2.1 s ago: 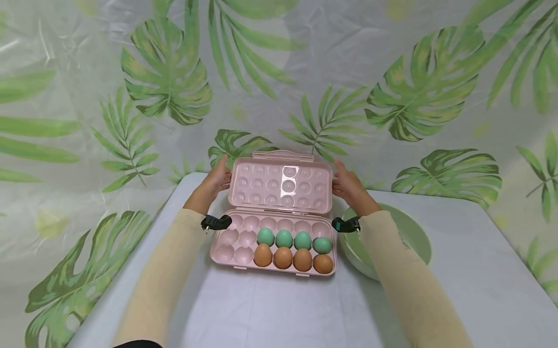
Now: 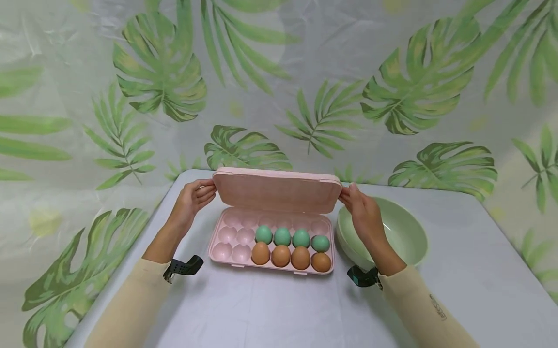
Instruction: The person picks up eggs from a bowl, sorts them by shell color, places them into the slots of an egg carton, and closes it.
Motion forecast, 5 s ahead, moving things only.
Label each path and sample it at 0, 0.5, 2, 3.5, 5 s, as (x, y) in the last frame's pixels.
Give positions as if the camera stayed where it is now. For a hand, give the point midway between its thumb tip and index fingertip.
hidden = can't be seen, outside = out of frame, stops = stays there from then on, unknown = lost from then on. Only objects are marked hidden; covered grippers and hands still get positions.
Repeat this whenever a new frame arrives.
pink egg carton's hinged lid: (276, 188) (276, 204) (274, 233) stops
left hand: (213, 181) (208, 197) (245, 253) (245, 259) (247, 253)
right hand: (347, 187) (348, 205) (308, 261) (305, 265) (309, 257)

